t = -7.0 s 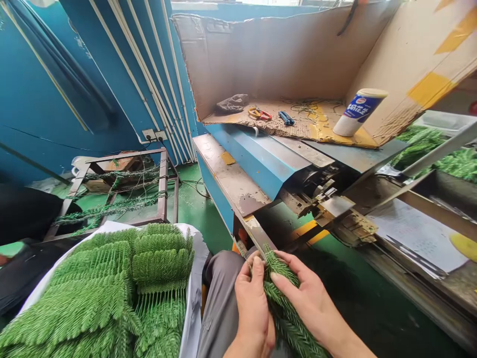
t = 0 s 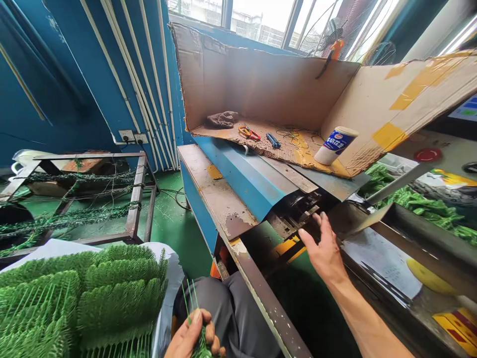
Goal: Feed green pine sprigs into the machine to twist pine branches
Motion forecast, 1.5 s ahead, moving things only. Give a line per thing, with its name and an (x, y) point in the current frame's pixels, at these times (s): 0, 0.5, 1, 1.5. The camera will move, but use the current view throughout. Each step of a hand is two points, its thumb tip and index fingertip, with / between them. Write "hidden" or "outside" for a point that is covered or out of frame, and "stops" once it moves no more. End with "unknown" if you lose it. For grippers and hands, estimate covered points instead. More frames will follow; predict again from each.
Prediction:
bunch of green pine sprigs: hidden (201, 341) (235, 339) (243, 338)
right hand: (298, 227)/(318, 209) (299, 228)/(315, 211) (237, 321)/(229, 289) (242, 343)/(234, 306)

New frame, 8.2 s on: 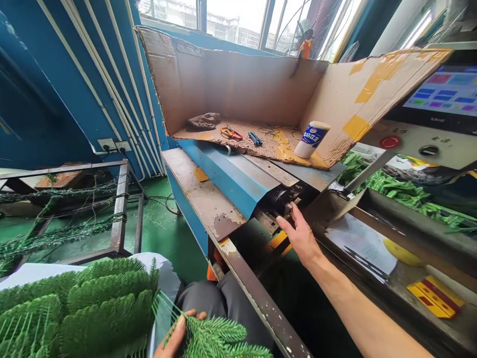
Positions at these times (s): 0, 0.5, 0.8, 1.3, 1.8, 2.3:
bunch of green pine sprigs: (212, 338) outside outside outside outside outside
green pine branch: hidden hidden outside (331, 243) (317, 230) (334, 243)
left hand: (187, 313)/(187, 307) (209, 313)/(212, 312) (220, 303)/(221, 312) (207, 325)/(206, 321) (206, 326)/(206, 314) (214, 318)/(219, 317)
right hand: (280, 217)/(290, 200) (228, 348)/(218, 308) (257, 338)/(246, 287) (323, 233)/(313, 215) (310, 225)/(306, 211) (259, 346)/(246, 297)

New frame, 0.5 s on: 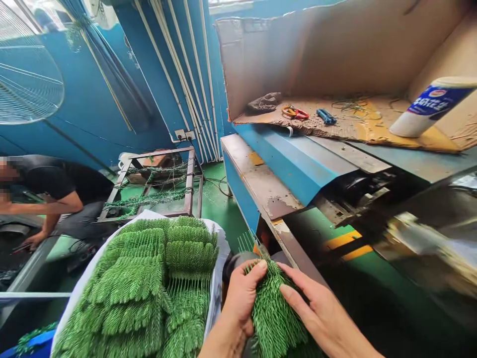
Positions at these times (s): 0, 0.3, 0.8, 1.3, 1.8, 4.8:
bunch of green pine sprigs: (274, 313) (289, 317) (271, 300) (271, 301) (282, 320) hidden
green pine branch: hidden (327, 305) (438, 241) (414, 221) (443, 235) (443, 235)
left hand: (267, 261)/(268, 263) (278, 255)/(279, 262) (263, 271)/(260, 269) (260, 273)/(260, 266) (271, 266)/(274, 268) unknown
right hand: (282, 290)/(272, 263) (312, 291)/(303, 254) (425, 229)/(412, 205) (403, 217)/(400, 200) (313, 299)/(302, 261) outside

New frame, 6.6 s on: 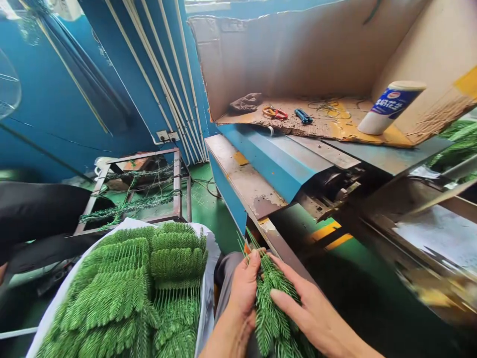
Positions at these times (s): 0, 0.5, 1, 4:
bunch of green pine sprigs: (276, 310) (262, 308) (253, 299) (130, 357)
small bunch of green pine sprigs: hidden (404, 249) (447, 240) hidden
left hand: (258, 249)/(267, 249) (258, 279)/(263, 284) (252, 273)/(251, 274) (107, 295)/(116, 299)
right hand: (275, 294)/(269, 258) (393, 234)/(377, 207) (407, 219)/(387, 194) (188, 324)/(186, 280)

